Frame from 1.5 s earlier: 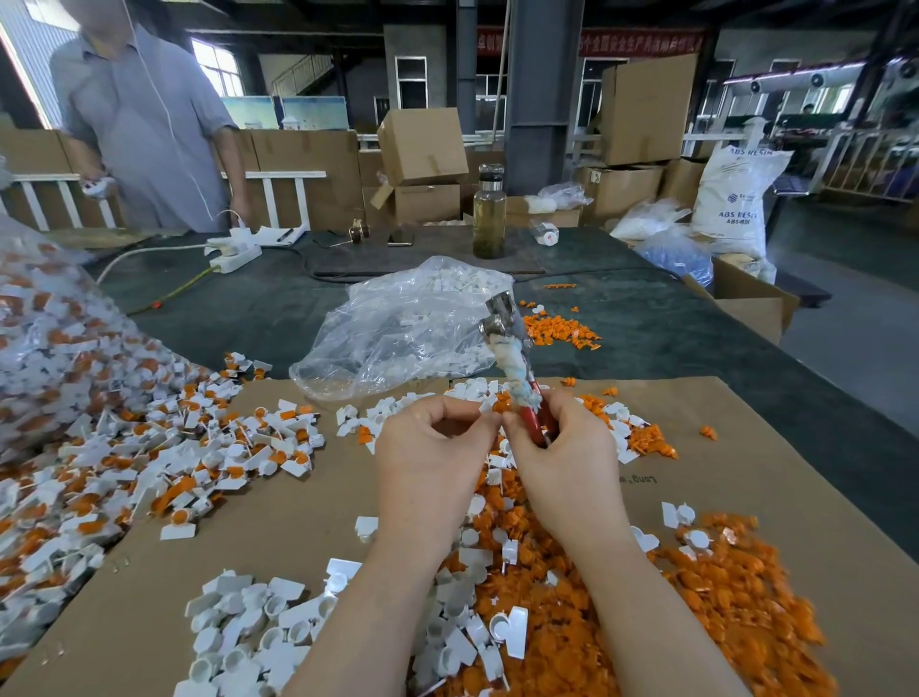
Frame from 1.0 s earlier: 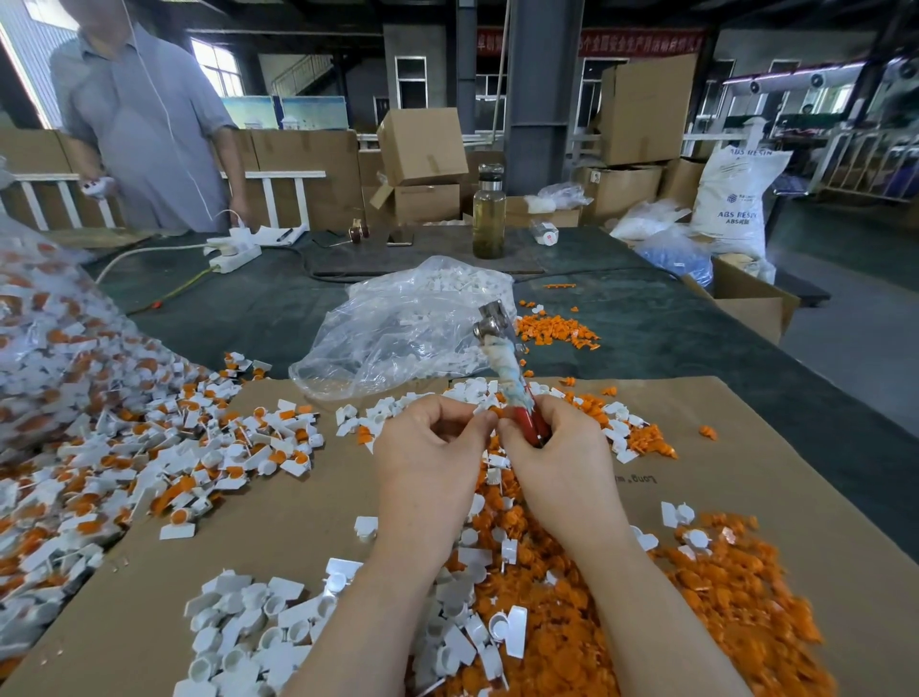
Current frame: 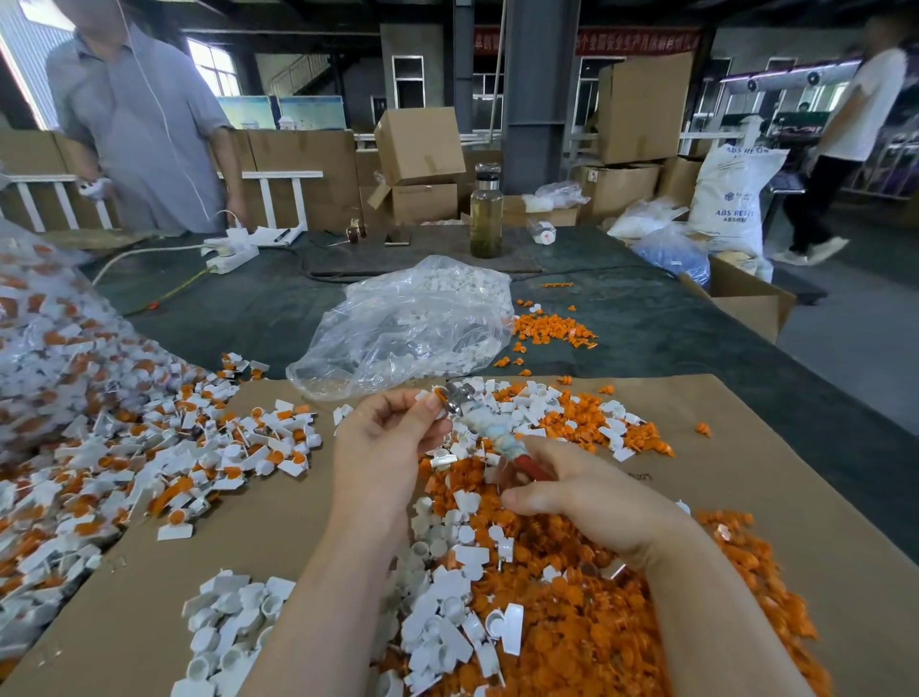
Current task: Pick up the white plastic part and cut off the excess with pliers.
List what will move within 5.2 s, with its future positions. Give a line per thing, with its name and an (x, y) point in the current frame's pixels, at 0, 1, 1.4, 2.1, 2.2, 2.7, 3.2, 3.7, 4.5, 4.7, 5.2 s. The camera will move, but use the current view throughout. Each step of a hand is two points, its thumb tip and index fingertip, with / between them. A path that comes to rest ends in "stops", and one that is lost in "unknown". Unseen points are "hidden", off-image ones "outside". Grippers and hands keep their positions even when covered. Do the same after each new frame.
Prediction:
red-handled pliers with taped neck: (498, 434) (536, 393) (526, 421) (469, 459) (469, 458) (493, 433) (527, 399) (530, 382) (535, 370) (532, 371) (541, 370)
small white plastic part: (428, 398) (301, 428) hidden hidden hidden hidden hidden hidden hidden hidden hidden
small white plastic part: hidden hidden hidden hidden hidden hidden (456, 479) (450, 489) (477, 416) (477, 410) (486, 405)
small orange plastic insert: hidden hidden hidden hidden hidden hidden (510, 442) (508, 433) (493, 412) (493, 407) (498, 402)
left hand: (434, 397)/(434, 399) (297, 424)/(311, 419) (216, 443)/(233, 435) (483, 511)/(468, 496) (482, 513)/(468, 492) (475, 468)/(460, 473) (431, 470)/(454, 460) (464, 495)/(455, 481) (493, 425)/(487, 425) (491, 420)/(485, 418) (498, 415)/(490, 412)
right hand: (499, 498)/(491, 479) (540, 446)/(530, 451) (528, 446)/(537, 462) (478, 494)/(491, 480) (478, 492)/(491, 480) (497, 462)/(515, 474) (519, 444)/(502, 434) (515, 438)/(505, 426) (497, 408)/(502, 403) (499, 401)/(505, 396) (501, 399)/(505, 399)

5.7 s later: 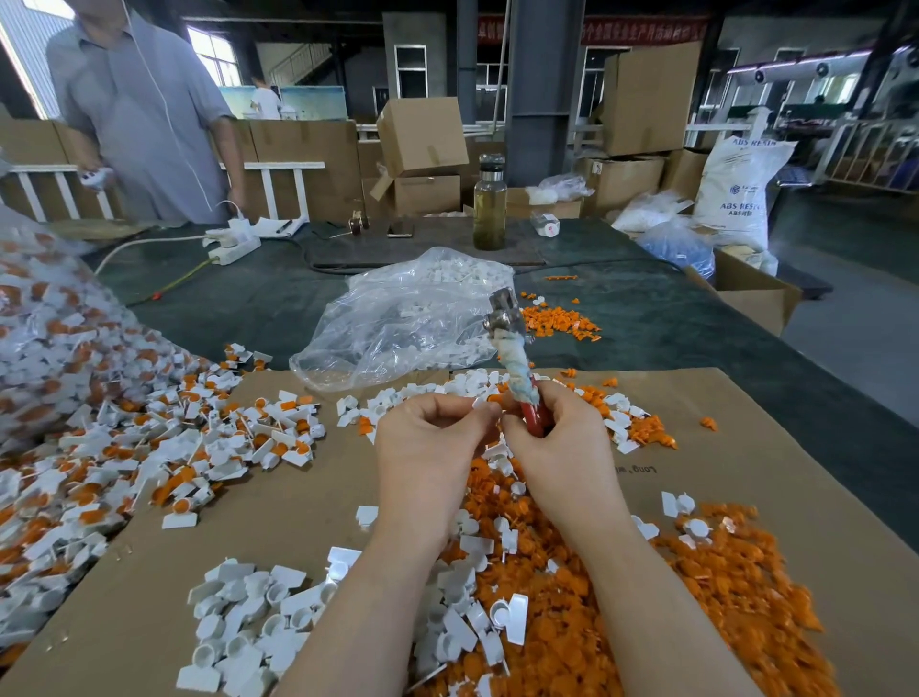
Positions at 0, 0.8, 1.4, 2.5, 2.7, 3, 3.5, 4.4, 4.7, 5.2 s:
red-handled pliers with taped neck: (518, 371) (509, 422) (502, 429) (535, 410) (535, 410) (519, 423) (512, 446) (535, 389) (539, 369) (517, 372)
small white plastic part: (482, 401) (442, 388) (436, 392) hidden hidden hidden hidden hidden hidden hidden
small white plastic part: hidden hidden hidden hidden hidden hidden (479, 449) (477, 421) (465, 410) (474, 409)
small orange plastic insert: (495, 400) (455, 383) (446, 386) hidden hidden hidden hidden hidden hidden hidden
left hand: (494, 402)/(487, 409) (453, 390)/(451, 389) (446, 394)/(443, 397) (409, 404)/(405, 391) (507, 441)/(509, 432) (506, 461)/(493, 444) (469, 431)/(462, 440) (491, 416)/(467, 423) (481, 409)/(465, 413) (475, 415)/(471, 415)
right hand: (504, 409)/(501, 411) (514, 495)/(497, 467) (522, 491)/(503, 490) (535, 440)/(549, 454) (538, 446)/(553, 461) (534, 463)/(546, 467) (527, 476)/(543, 469) (522, 427)/(538, 444) (508, 408)/(520, 415) (496, 413)/(503, 403)

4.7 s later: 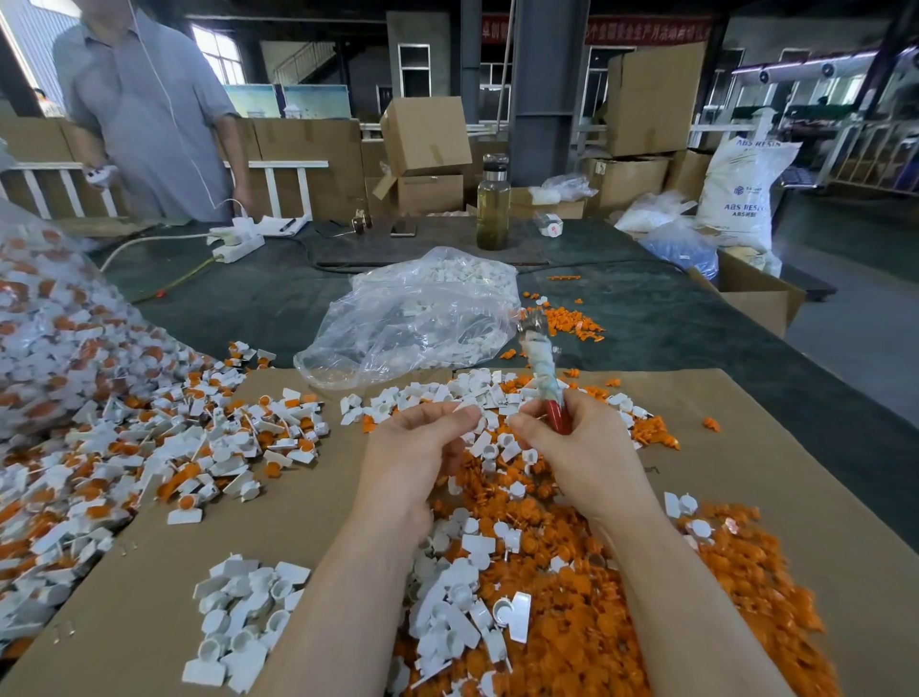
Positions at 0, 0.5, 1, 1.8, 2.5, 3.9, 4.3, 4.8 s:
red-handled pliers with taped neck: (543, 369) (520, 372) (525, 371) (510, 376) (509, 394) (501, 420) (496, 426) (484, 428)
small white plastic part: (468, 410) (477, 408) (491, 406) (486, 407) (440, 390) (436, 385) (432, 384) (424, 390)
small orange plastic insert: hidden (496, 414) (502, 408) (497, 407) (453, 388) (447, 384) (442, 381) (432, 387)
left hand: (485, 408)/(468, 413) (478, 415)/(474, 415) (500, 408)/(497, 407) (494, 406)/(488, 410) (447, 391)/(447, 394) (440, 386)/(444, 390) (437, 387)/(444, 389) (428, 392)/(432, 392)
right hand: (511, 408)/(523, 415) (499, 413)/(506, 403) (505, 409)/(513, 401) (501, 415)/(497, 405) (496, 447)/(498, 445) (488, 474)/(490, 449) (496, 487)/(488, 477) (493, 477)/(487, 477)

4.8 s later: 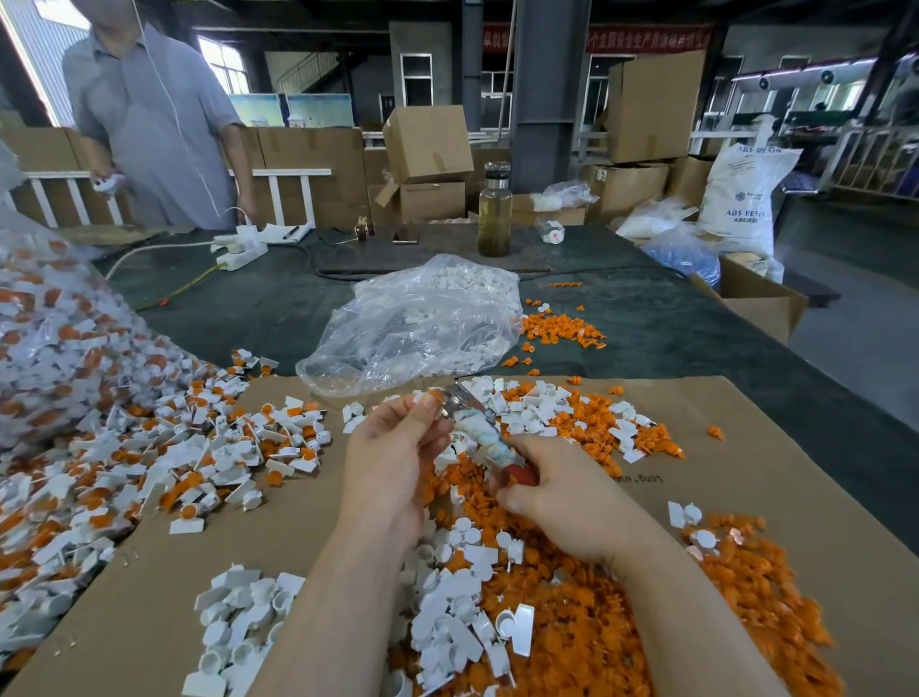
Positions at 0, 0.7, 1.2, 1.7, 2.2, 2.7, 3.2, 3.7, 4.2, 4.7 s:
red-handled pliers with taped neck: (487, 437) (516, 428) (511, 431) (515, 419) (543, 380) (541, 383) (544, 375) stops
small white plastic part: hidden hidden hidden hidden hidden (480, 463) (491, 433) (493, 406) stops
small orange plastic insert: hidden hidden hidden hidden (513, 430) (511, 431) (512, 416) (510, 405) stops
left hand: (431, 401)/(435, 400) (308, 411)/(319, 404) (472, 491)/(492, 467) (472, 460)/(474, 454) (488, 441)/(486, 400) (486, 458)/(483, 443) (482, 429)/(482, 426) (500, 412)/(494, 408) (503, 410)/(501, 406) (506, 409)/(502, 403)
right hand: (497, 486)/(490, 486) (527, 456)/(541, 474) (520, 467)/(536, 477) (512, 458)/(528, 468) (524, 416)/(529, 433) (523, 419)/(530, 432) (518, 409)/(528, 420) (513, 404)/(528, 408) (511, 403)/(524, 405) (508, 405)/(520, 405)

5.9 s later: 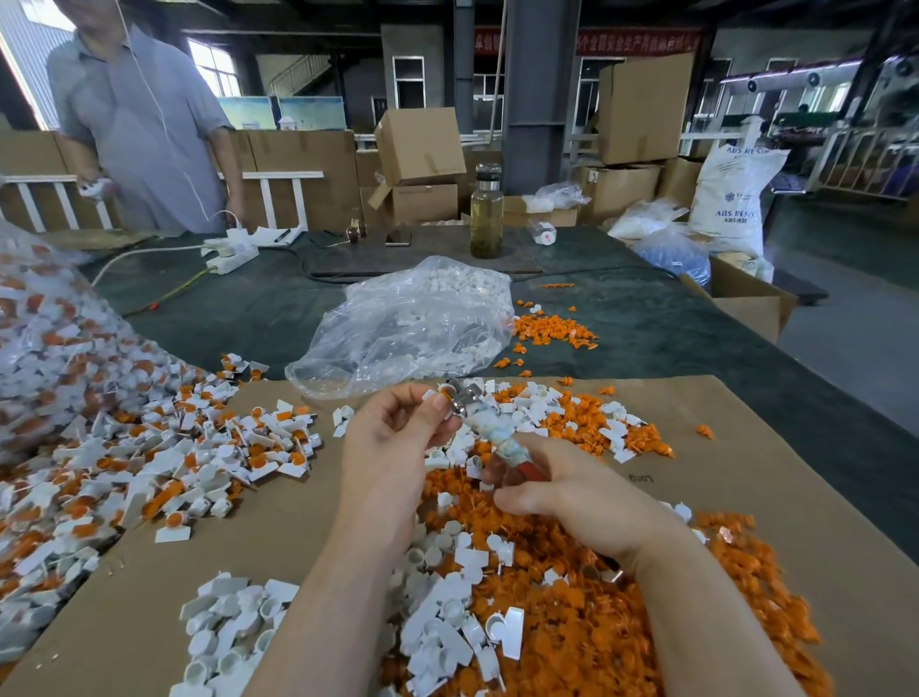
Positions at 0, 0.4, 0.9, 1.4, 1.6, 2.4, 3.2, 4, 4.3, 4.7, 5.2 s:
red-handled pliers with taped neck: (495, 433) (483, 435) (530, 405) (540, 398) (534, 406) (519, 421) (475, 465) (472, 463) (521, 389) (517, 385) (524, 380)
small white plastic part: hidden hidden hidden hidden hidden (472, 470) (402, 429) (393, 415) (445, 415) (468, 421) (478, 415)
left hand: (439, 398)/(441, 396) (429, 398)/(433, 397) (291, 439)/(297, 431) (414, 413)/(420, 396) (468, 471)/(508, 446) (472, 441)/(470, 446) (399, 405)/(396, 415) (408, 409)/(392, 408) (453, 421)/(441, 410) (481, 432)/(469, 419) (492, 424)/(479, 412)
right hand: (493, 498)/(479, 481) (501, 496)/(486, 496) (526, 445)/(527, 453) (537, 439)/(544, 456) (532, 443)/(539, 455) (518, 462)/(528, 467) (486, 494)/(498, 490) (484, 484)/(500, 484) (497, 427)/(512, 430) (492, 426)/(499, 421) (498, 416)/(512, 414)

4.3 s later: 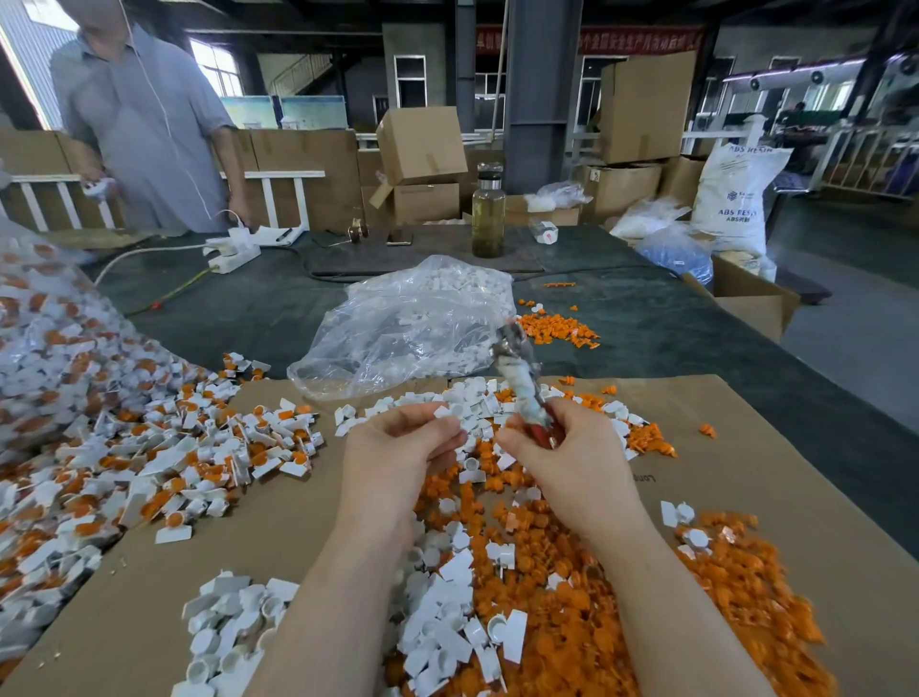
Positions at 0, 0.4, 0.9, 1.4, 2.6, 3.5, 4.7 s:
red-handled pliers with taped neck: (523, 388) (519, 383) (525, 378) (527, 377) (512, 415) (490, 433) (524, 420)
small white plastic part: (447, 414) (470, 419) (480, 414) (488, 414) (446, 400) (433, 401) hidden
small orange plastic insert: hidden (500, 413) (497, 412) (499, 413) (460, 399) (442, 397) hidden
left hand: (454, 420)/(443, 409) (482, 431)/(470, 417) (494, 422)/(481, 411) (498, 417)/(498, 410) (455, 403)/(450, 398) (443, 402)/(438, 398) (332, 413)/(323, 413)
right hand: (498, 426)/(514, 429) (494, 425)/(501, 419) (499, 415)/(513, 413) (500, 414)/(521, 425) (505, 485)/(500, 465) (512, 498)/(488, 492) (522, 450)/(538, 466)

